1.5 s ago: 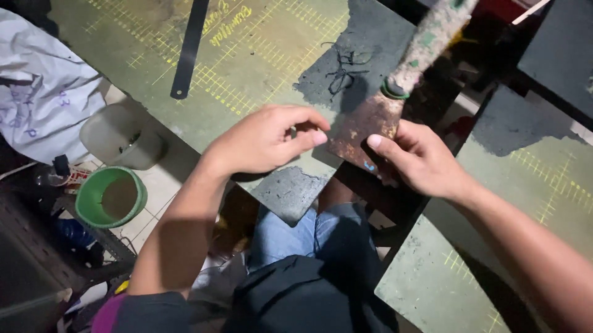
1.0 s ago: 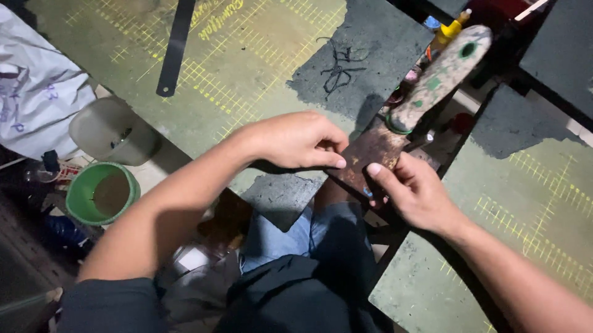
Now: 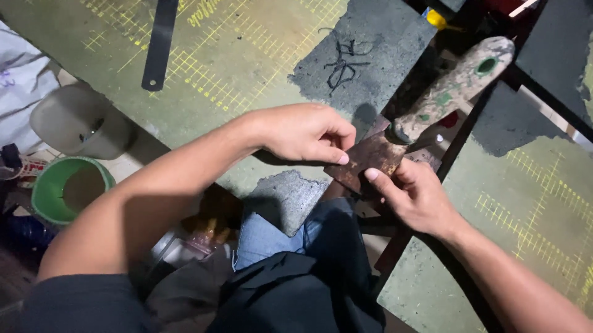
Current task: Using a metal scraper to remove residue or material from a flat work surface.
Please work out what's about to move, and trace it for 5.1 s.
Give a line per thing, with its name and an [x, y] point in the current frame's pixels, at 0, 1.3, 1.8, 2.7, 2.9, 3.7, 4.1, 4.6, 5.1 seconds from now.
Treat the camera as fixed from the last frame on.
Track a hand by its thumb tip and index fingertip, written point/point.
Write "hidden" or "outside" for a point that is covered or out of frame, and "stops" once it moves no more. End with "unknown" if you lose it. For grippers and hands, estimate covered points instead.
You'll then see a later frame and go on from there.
rusty metal scraper with green-speckled handle: [400, 132] [388, 139] [405, 119] [407, 132] [404, 133] [408, 139] [413, 135] [505, 100] [444, 108]
left hand: [343, 164]/[336, 162] [334, 166]/[324, 166] [346, 150]/[344, 151] [339, 126]/[342, 131] [338, 129]/[343, 134] [338, 136]/[342, 139] [340, 138]/[341, 141] [326, 170]/[312, 164] [324, 188]/[326, 204]
right hand: [363, 174]/[377, 193] [354, 178]/[367, 198] [372, 159]/[378, 184] [370, 173]/[368, 189] [368, 173]/[369, 193] [368, 177]/[382, 197] [369, 177]/[378, 196] [447, 156]/[445, 171] [404, 156]/[405, 167]

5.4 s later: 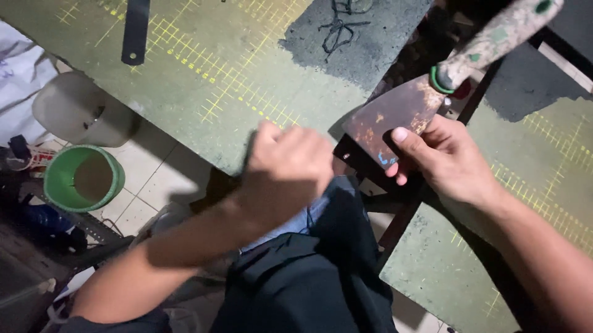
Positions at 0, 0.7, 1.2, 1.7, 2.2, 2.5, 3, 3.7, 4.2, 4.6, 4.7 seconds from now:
rusty metal scraper with green-speckled handle: [444, 78] [376, 70] [379, 76] [373, 79] [369, 74] [368, 80] [364, 83] [371, 79] [366, 88] [370, 90] [373, 95]
left hand: [305, 143]/[305, 167] [334, 131]/[328, 129] [335, 131]/[323, 131] [333, 132]/[320, 135] [319, 131]/[317, 133] [316, 136]/[316, 137] [314, 138]/[310, 137] [316, 131]/[317, 134] [315, 138]/[316, 139] [320, 137]/[320, 140] [320, 141]/[320, 144]
right hand: [393, 134]/[382, 141] [366, 127]/[365, 134] [363, 129]/[359, 132] [362, 130]/[358, 130] [352, 128]/[352, 134] [346, 131]/[349, 141] [343, 138]/[352, 148] [348, 131]/[353, 145] [345, 135]/[353, 148] [348, 138]/[350, 152] [348, 143]/[353, 158]

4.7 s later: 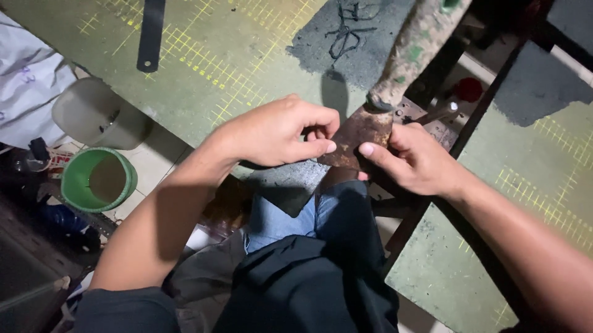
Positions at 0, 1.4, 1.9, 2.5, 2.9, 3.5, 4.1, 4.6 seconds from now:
rusty metal scraper with green-speckled handle: [381, 100] [384, 91] [387, 75] [230, 4] [236, 56] [243, 74] [250, 84] [236, 78]
left hand: [328, 145]/[328, 148] [330, 139]/[330, 143] [328, 135]/[322, 134] [233, 106]/[235, 102] [247, 127]/[235, 119] [254, 135]/[235, 132] [258, 143]/[241, 137] [253, 138]/[239, 135]
right hand: [356, 147]/[360, 162] [362, 137]/[369, 153] [366, 140]/[371, 150] [263, 85]/[258, 72] [258, 118]/[266, 115] [263, 129]/[273, 132] [266, 131]/[278, 129] [263, 125]/[270, 133]

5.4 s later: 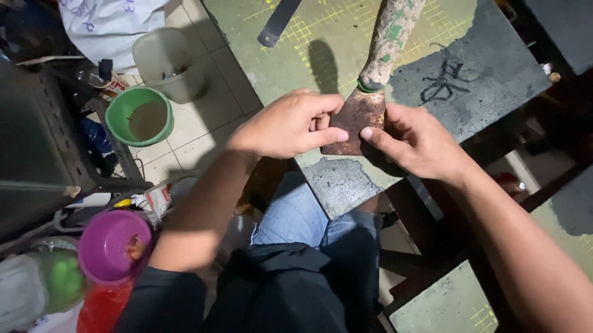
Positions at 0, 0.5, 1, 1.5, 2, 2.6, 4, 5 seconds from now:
left hand: [339, 133]/[335, 123] [339, 139]/[333, 130] [338, 131]/[332, 128] [339, 136]/[327, 135] [339, 135]/[327, 138] [335, 137]/[334, 129] [336, 135]/[326, 132] [338, 131]/[333, 117]

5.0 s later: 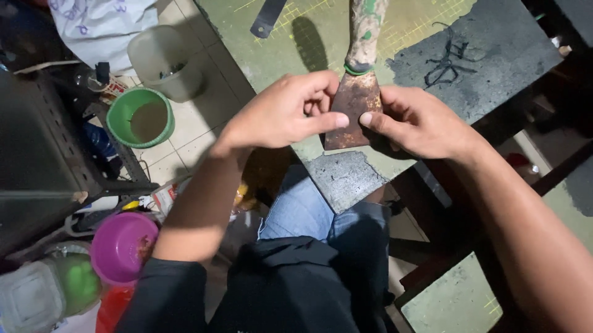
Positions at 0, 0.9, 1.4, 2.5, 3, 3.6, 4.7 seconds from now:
rusty metal scraper with green-speckled handle: [359, 66] [358, 72] [359, 73] [296, 84] [286, 87] [302, 84] [349, 83]
left hand: [338, 122]/[333, 108] [332, 124]/[337, 113] [336, 120]/[314, 124] [297, 135]/[276, 141] [287, 139]/[264, 145] [296, 137]/[287, 142] [327, 136]/[321, 129]
right hand: [361, 117]/[369, 127] [356, 124]/[365, 131] [360, 130]/[349, 125] [318, 131]/[339, 132] [309, 131]/[323, 135] [322, 131]/[326, 133] [350, 132]/[369, 139]

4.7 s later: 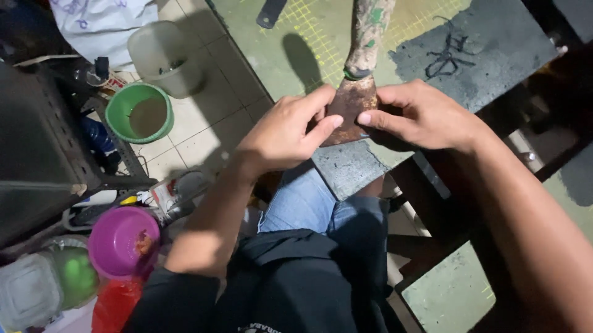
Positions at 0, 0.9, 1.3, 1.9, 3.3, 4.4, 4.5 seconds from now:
rusty metal scraper with green-speckled handle: [358, 71] [306, 80] [298, 84] [331, 42] [407, 69] [441, 87] [440, 86]
left hand: [335, 123]/[329, 116] [297, 133]/[288, 131] [294, 136]/[285, 133] [324, 102]/[325, 99] [369, 109]/[372, 106] [392, 123]/[380, 124] [393, 123]/[381, 124]
right hand: [357, 120]/[376, 127] [321, 125]/[344, 130] [318, 127]/[339, 129] [355, 104]/[357, 108] [394, 116]/[399, 125] [418, 135]/[412, 135] [418, 134]/[412, 133]

